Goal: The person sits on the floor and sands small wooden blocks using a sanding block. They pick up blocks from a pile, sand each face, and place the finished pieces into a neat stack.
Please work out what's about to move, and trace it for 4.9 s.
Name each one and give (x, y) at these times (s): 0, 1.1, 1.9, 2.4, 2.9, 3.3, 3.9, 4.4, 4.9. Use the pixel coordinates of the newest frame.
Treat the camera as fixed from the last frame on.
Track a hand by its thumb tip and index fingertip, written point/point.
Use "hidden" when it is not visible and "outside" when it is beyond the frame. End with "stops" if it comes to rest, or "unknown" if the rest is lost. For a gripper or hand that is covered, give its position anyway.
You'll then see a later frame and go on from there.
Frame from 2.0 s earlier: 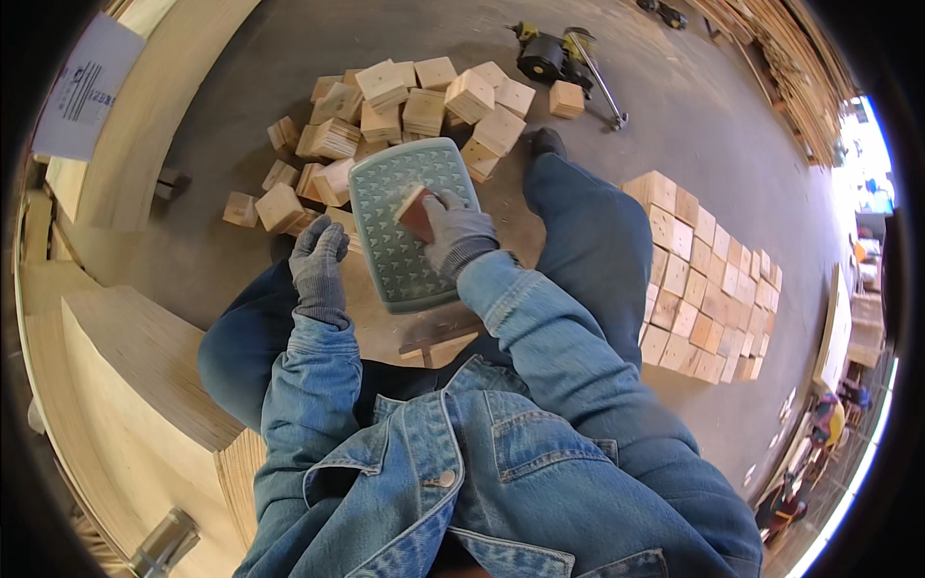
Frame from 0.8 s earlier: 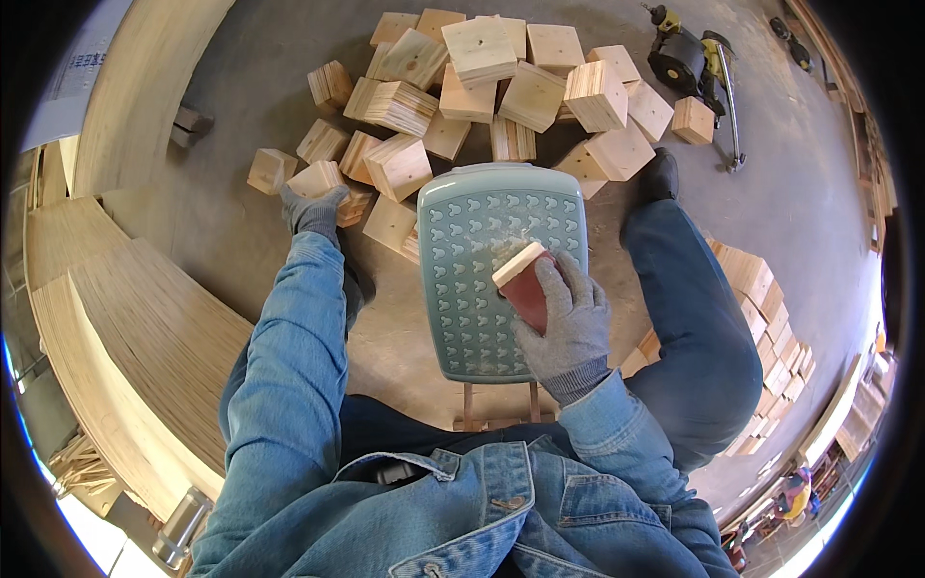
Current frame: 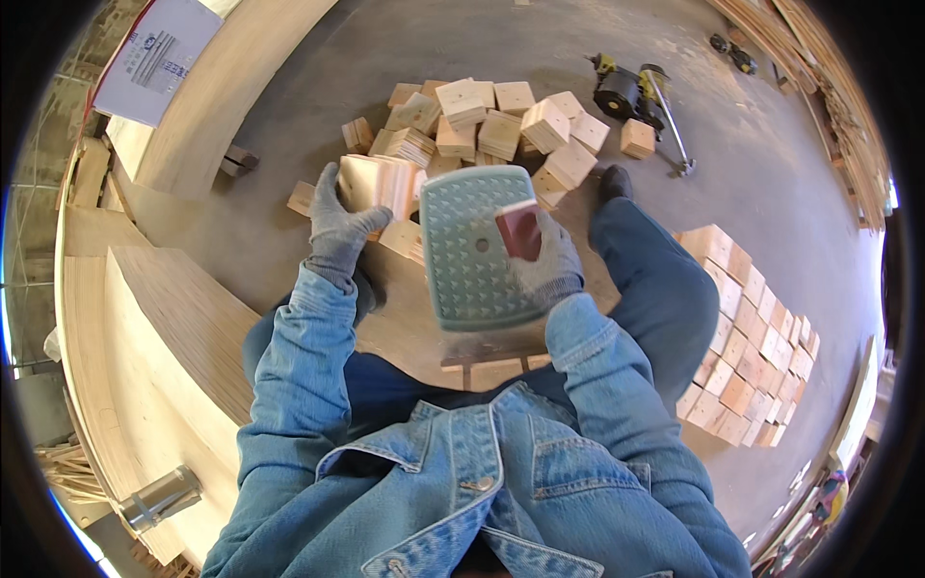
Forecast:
red sandpaper sanding block: (520, 231) (489, 248) (505, 256) (505, 262) (493, 211) (491, 239) (500, 205) (518, 276) (500, 200)
small pale wooden block: (376, 186) (466, 271) (472, 269) (472, 267) (475, 265) (470, 271) (478, 265) stops
left hand: (388, 214)/(338, 168) (474, 300)/(452, 235) (484, 301)/(457, 234) (481, 300)/(453, 234) (481, 301)/(453, 233) (483, 302)/(460, 234) (484, 298)/(462, 233) (486, 296)/(467, 233) (489, 300)/(470, 229)
right hand: (516, 260)/(540, 214) (488, 283)/(491, 239) (503, 287)/(503, 241) (504, 296)/(503, 250) (493, 243)/(495, 199) (495, 280)/(496, 235) (499, 240)/(501, 200) (515, 315)/(511, 270) (500, 237)/(501, 195)

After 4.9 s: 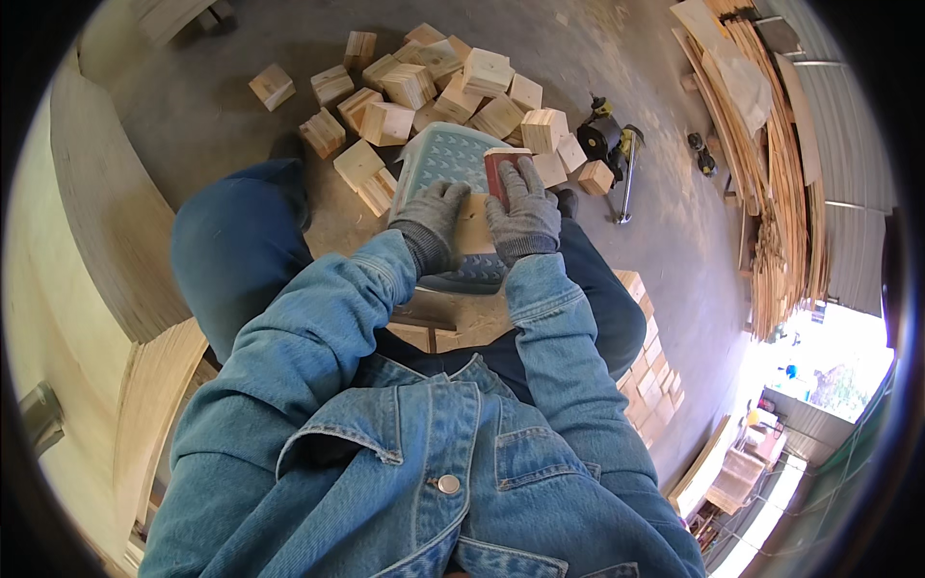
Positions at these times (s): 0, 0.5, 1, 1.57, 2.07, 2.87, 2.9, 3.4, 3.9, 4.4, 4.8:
red sandpaper sanding block: (507, 175) (498, 264) (494, 178) (494, 216) (501, 210) (499, 186) (501, 196) (500, 194) (501, 237) (508, 174) (504, 220)
small pale wooden block: (471, 224) (471, 226) (449, 219) (443, 221) (449, 220) (449, 220) (451, 223) (443, 219) (446, 215) (443, 219) (450, 219)
left hand: (453, 261)/(460, 187) (451, 262)/(457, 194) (446, 248)/(451, 182) (435, 249)/(446, 183) stops
right hand: (492, 207)/(509, 171) (481, 299)/(495, 258) (477, 209)/(496, 173) (474, 250)/(492, 211) (482, 240)/(506, 205) (484, 209)/(509, 175) (483, 223)/(509, 187) (480, 223)/(505, 189) (480, 262)/(508, 227) (489, 196)/(514, 167) (483, 247)/(515, 212)

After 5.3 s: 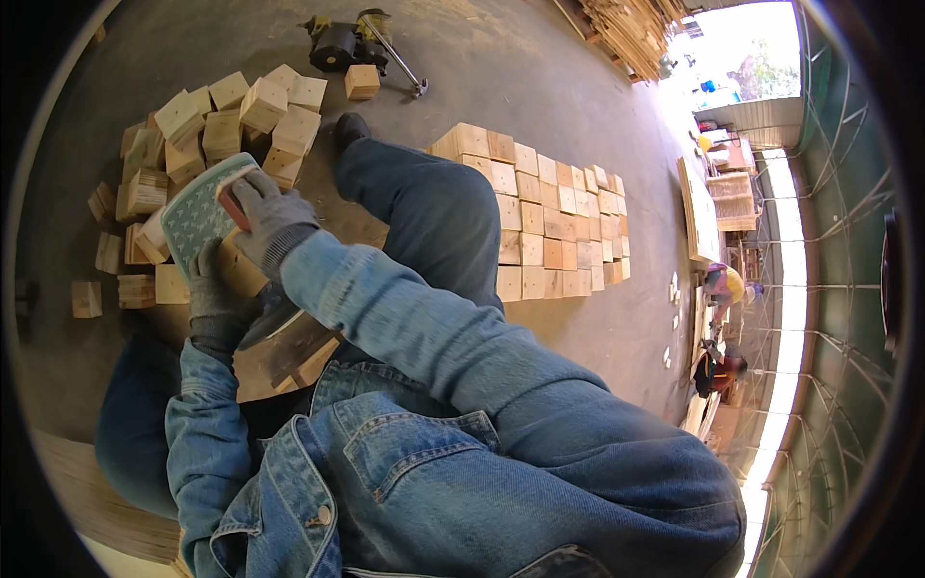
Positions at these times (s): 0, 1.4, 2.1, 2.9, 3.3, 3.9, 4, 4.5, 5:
red sandpaper sanding block: (238, 201) (261, 211) (233, 185) (250, 207) (257, 205) (279, 225) (269, 212) (308, 253) (304, 246)
small pale wooden block: (238, 267) (245, 258) (244, 263) (246, 262) (255, 260) (263, 254) (262, 257) stops
left hand: (254, 291)/(215, 238) (255, 291)/(219, 237) (251, 288)/(219, 238) (257, 291)/(221, 234) (261, 289)/(224, 233) (275, 298)/(230, 233) stops
right hand: (242, 243)/(245, 185) (260, 251)/(269, 194) (232, 221)/(240, 167) (258, 249)/(262, 191) (261, 237)/(263, 186) (267, 242)/(277, 191) (258, 229)/(268, 183) (299, 271)/(307, 217) (299, 268)/(310, 212)

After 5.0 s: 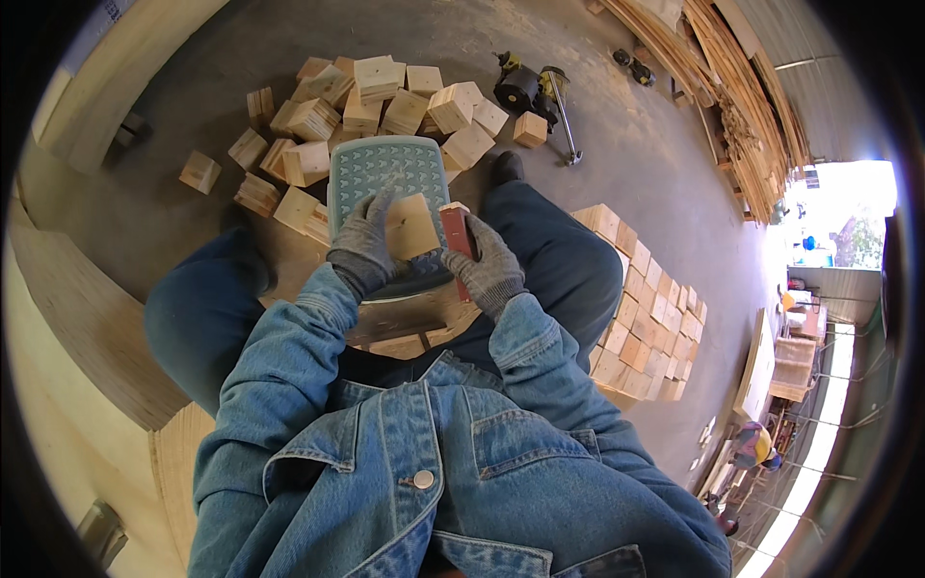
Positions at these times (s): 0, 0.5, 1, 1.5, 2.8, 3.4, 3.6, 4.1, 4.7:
red sandpaper sanding block: (457, 243) (421, 242) (428, 235) (441, 238) (455, 246) (444, 227) (443, 214) (462, 236) (440, 248)
left hand: (406, 268)/(387, 188) (398, 273)/(368, 195) stops
right hand: (445, 257)/(473, 218) (426, 284)/(421, 235) (431, 278)/(435, 232) (436, 274)/(442, 229) (450, 280)/(458, 239) (440, 262)/(446, 220) (437, 248)/(447, 207) (453, 261)/(469, 224) (436, 252)/(446, 227)

